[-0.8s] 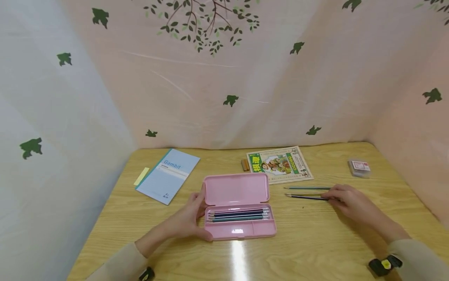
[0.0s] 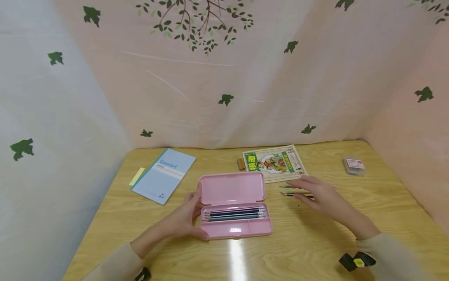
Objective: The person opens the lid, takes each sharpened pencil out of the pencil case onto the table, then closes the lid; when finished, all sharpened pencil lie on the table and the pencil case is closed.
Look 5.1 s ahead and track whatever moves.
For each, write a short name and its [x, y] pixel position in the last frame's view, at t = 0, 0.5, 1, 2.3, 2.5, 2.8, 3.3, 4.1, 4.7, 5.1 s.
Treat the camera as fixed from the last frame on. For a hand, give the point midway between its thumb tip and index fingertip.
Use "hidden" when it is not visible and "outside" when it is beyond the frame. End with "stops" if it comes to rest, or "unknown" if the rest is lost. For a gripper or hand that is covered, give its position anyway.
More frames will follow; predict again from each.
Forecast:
navy striped pencil: hidden hidden [230, 212] [230, 215] [230, 215] [231, 214] [232, 213] [247, 199] [288, 193] [308, 202]
right hand: [291, 190] [254, 202] [240, 209] [240, 212] [240, 212] [241, 211] [242, 211] [259, 203] [297, 197] [316, 203]

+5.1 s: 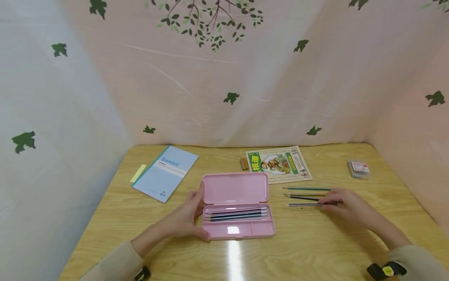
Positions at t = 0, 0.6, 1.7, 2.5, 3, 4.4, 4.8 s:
right hand: [320, 206] [327, 204] [326, 203] [318, 192] [292, 191] [244, 212] [244, 212]

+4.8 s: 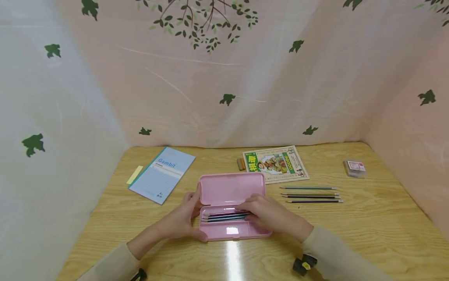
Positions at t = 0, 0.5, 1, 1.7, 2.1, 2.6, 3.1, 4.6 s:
red pencil: [230, 214] [231, 216] [231, 221] [233, 218] [236, 214] [247, 212] [283, 208] [311, 208]
right hand: [241, 214] [241, 215] [241, 218] [241, 216] [244, 213] [259, 211] [290, 208] [320, 206]

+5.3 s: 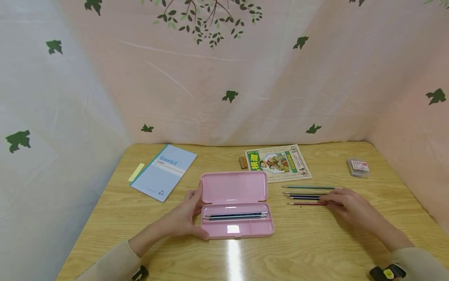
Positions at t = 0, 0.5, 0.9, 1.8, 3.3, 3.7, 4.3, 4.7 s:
dark blue pencil: [234, 215] [234, 215] [234, 215] [234, 215] [233, 215] [233, 215] [234, 207] [241, 207]
right hand: [323, 204] [304, 199] [276, 202] [245, 214] [245, 215] [245, 216] [243, 209] [253, 208]

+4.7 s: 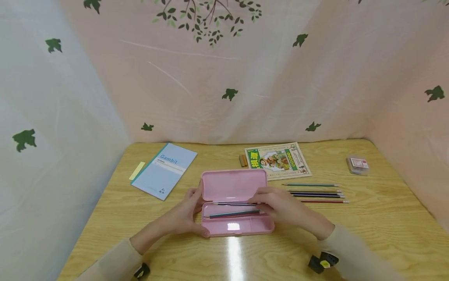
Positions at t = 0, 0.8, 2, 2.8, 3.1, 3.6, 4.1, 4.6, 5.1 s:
dark blue pencil: [241, 204] [310, 197] [317, 207] [318, 207] [323, 207] stops
right hand: [253, 205] [317, 201] [329, 210] [328, 209] [325, 205] [294, 197] [259, 202] [246, 209] [245, 210]

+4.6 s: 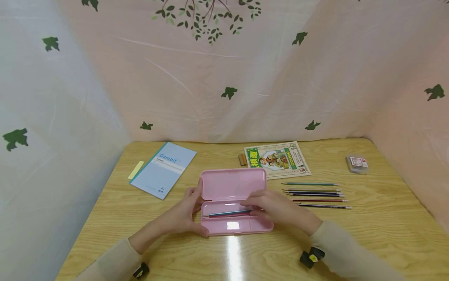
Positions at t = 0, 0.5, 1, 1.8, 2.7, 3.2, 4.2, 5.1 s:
teal striped pencil: [234, 212] [233, 212] [233, 212] [233, 208] [233, 207] [247, 204] [316, 208] [318, 208]
right hand: [246, 208] [244, 210] [244, 211] [244, 209] [244, 206] [264, 201] [327, 211] [331, 211]

